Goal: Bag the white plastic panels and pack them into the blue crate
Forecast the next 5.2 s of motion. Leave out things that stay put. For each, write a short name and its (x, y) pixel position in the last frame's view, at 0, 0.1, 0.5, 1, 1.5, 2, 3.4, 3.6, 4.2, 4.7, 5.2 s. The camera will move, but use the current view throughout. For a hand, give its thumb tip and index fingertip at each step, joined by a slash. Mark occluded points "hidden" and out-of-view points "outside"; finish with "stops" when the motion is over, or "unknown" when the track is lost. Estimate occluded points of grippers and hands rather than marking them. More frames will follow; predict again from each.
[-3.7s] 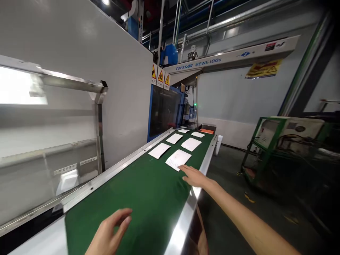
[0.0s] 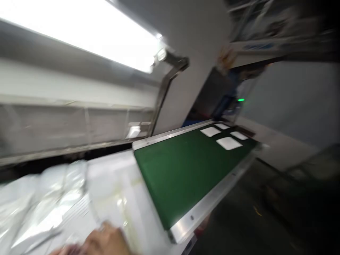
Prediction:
white plastic panels: (81, 220) (87, 218) (72, 237) (95, 239) (100, 227) outside outside outside outside (104, 246) outside
clear plastic bag: hidden outside outside outside outside (110, 233) outside (88, 253) outside outside outside
right hand: (94, 240)/(87, 249) (97, 236)/(91, 245) outside outside (101, 239)/(105, 237) outside (118, 246)/(121, 238) (116, 244)/(120, 238) unknown

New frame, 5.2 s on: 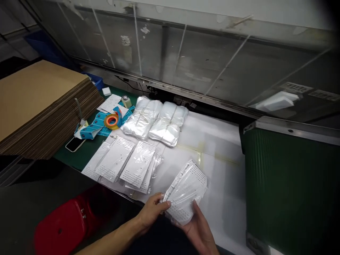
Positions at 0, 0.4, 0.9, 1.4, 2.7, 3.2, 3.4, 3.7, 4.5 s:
white plastic panels: (185, 192) (167, 179) (165, 177) stops
clear plastic bag: (184, 194) (167, 181) (166, 179) stops
white plastic panels: hidden hidden hidden hidden (255, 227) (231, 218) (225, 215) (215, 211) (193, 165)
clear plastic bag: hidden hidden hidden hidden hidden (167, 131) (168, 130) (169, 130) (176, 178)
left hand: (171, 201)/(175, 200) (155, 198)/(154, 194) unknown
right hand: (194, 199)/(183, 194) (172, 185)/(170, 186) (195, 202)/(192, 195) unknown

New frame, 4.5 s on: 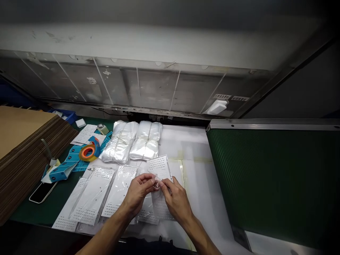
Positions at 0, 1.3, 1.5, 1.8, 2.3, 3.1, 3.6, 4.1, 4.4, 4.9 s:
white plastic panels: (161, 177) (166, 238) (168, 242) (179, 234) (172, 203) (165, 211) (153, 197) stops
clear plastic bag: (153, 195) (174, 186) (172, 187) (181, 248) (175, 226) (166, 212) (153, 198) stops
left hand: (155, 181)/(154, 177) (157, 204)/(160, 201) (156, 207)/(159, 203) (154, 239)/(164, 222) outside (156, 216)/(158, 207) (166, 224)/(167, 205) unknown
right hand: (165, 182)/(162, 188) (190, 218)/(188, 210) (190, 215)/(187, 215) unknown

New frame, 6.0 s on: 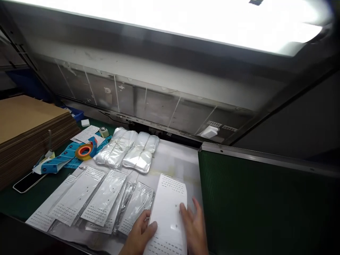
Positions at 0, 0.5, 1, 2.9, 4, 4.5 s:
white plastic panels: (168, 216) (167, 220) (166, 211) (156, 233) (159, 240) hidden
clear plastic bag: hidden (138, 157) (140, 156) (165, 192) (156, 228) hidden
left hand: (156, 223)/(158, 221) (148, 163)/(146, 162) (144, 160)/(143, 160) (149, 202)/(153, 193) (140, 226)/(144, 212) unknown
right hand: (181, 204)/(189, 199) (176, 224)/(183, 223) (176, 212)/(183, 213) (182, 240)/(182, 229) outside unknown

